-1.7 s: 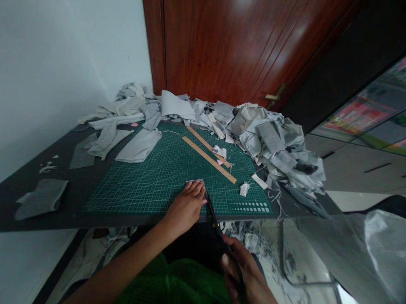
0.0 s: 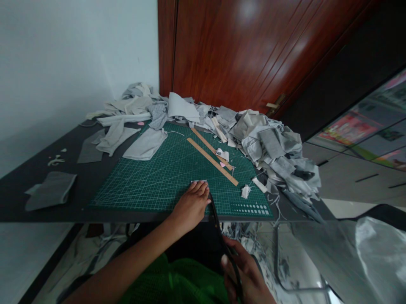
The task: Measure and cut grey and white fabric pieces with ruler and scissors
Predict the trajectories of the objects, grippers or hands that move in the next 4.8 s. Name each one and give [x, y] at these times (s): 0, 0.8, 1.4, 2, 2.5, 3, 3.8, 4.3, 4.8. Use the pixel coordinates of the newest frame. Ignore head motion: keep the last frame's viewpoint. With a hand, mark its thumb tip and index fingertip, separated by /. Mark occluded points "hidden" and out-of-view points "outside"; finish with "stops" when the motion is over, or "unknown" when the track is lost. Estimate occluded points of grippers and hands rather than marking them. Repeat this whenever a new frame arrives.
black tailor scissors: [219, 229] [219, 227] [219, 227] [218, 229] [230, 222] [223, 224] [254, 189] [254, 174] [255, 177]
left hand: [209, 200]/[211, 190] [209, 200]/[211, 190] [209, 200]/[211, 190] [209, 200]/[210, 190] [209, 200]/[211, 190] [208, 198]/[211, 190] [211, 207]/[213, 190] [217, 218]/[211, 189] [219, 233]/[210, 191]
right hand: [224, 253]/[220, 238] [226, 249]/[220, 239] [223, 248]/[220, 235] [222, 248]/[219, 236] [236, 235]/[231, 229] [232, 243]/[225, 233] [254, 201]/[255, 194] [252, 188]/[247, 182] [203, 185]/[194, 183]

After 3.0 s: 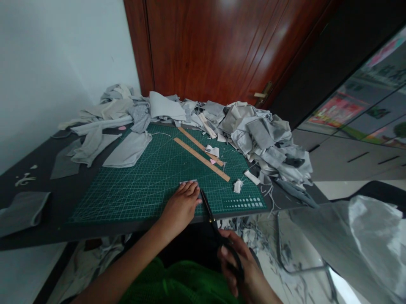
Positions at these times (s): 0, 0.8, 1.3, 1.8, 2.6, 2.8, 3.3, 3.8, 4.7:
black tailor scissors: [213, 225] [246, 184] [245, 168] stops
left hand: [199, 199]/[202, 190] [202, 207]/[203, 190] [209, 219]/[201, 189] [212, 233]/[200, 192] [197, 213]/[197, 194] [202, 222]/[197, 192] [209, 239]/[195, 195] [205, 231]/[200, 210] [213, 231]/[200, 194]
right hand: [222, 244]/[218, 233] [247, 195]/[248, 188] [244, 182]/[239, 177] [192, 186]/[181, 185] [194, 192]/[188, 185] [195, 188]/[189, 186] [189, 192]/[177, 190] [194, 191]/[178, 188] [215, 171]/[212, 165]

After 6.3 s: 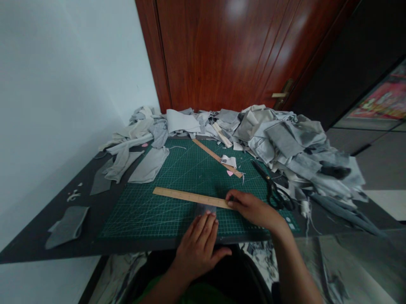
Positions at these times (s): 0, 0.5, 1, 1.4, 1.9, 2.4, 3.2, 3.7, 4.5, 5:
wooden ruler: [200, 199] [198, 201] [197, 204] [197, 208] [198, 204] stops
left hand: [231, 251]/[218, 222] [230, 247]/[216, 224] [230, 246]/[217, 225] [230, 246]/[217, 225] [227, 239]/[218, 226] [209, 217]/[218, 210] [209, 219]/[212, 205] [218, 234]/[215, 228] [231, 250]/[219, 229] [239, 263]/[221, 227]
right hand: [230, 203]/[228, 205] [223, 210]/[219, 204] [225, 210]/[219, 213] [223, 209]/[219, 210] [220, 207]/[218, 208] [219, 206]/[217, 207] [221, 209]/[219, 208] stops

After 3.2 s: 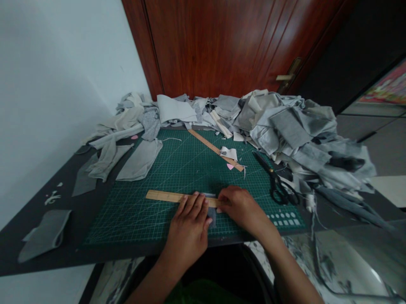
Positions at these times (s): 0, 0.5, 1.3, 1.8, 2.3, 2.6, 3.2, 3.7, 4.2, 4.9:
left hand: [208, 218]/[211, 202] [218, 235]/[214, 227] [232, 250]/[218, 228] [242, 267]/[222, 227] [209, 219]/[215, 207] [209, 219]/[215, 205] [209, 220]/[215, 209] [208, 221]/[214, 209] [215, 222]/[217, 214] [230, 255]/[222, 246]
right hand: [220, 206]/[219, 205] [220, 206]/[219, 204] [222, 206]/[220, 204] [221, 205]/[220, 204] [221, 205]/[219, 202] [222, 204]/[218, 202] [223, 203]/[220, 204] [224, 204]/[220, 204] [225, 204]/[220, 204] [213, 209]/[220, 199]

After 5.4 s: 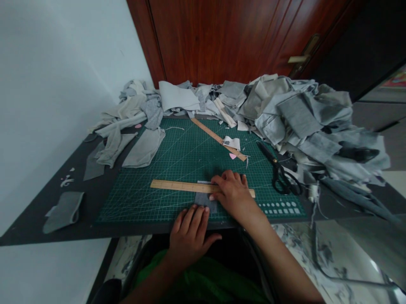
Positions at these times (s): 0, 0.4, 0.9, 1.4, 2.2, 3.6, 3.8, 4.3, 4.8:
left hand: [221, 232]/[210, 211] [218, 228]/[211, 212] [216, 231]/[204, 210] [214, 230]/[205, 211] [213, 230]/[190, 195] [224, 249]/[209, 218] [223, 243]/[206, 211] [198, 204]/[203, 211] [199, 209]/[213, 209]

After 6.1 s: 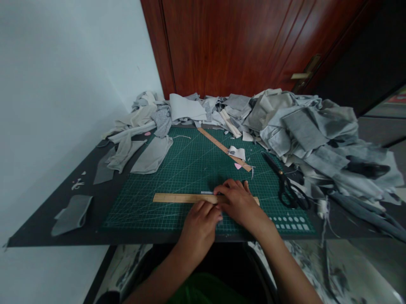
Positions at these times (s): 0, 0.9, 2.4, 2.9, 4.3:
left hand: [219, 215]/[222, 215] [217, 216]/[222, 206] stops
right hand: [222, 203]/[214, 195] [234, 201]/[229, 202] [240, 202]/[232, 203] stops

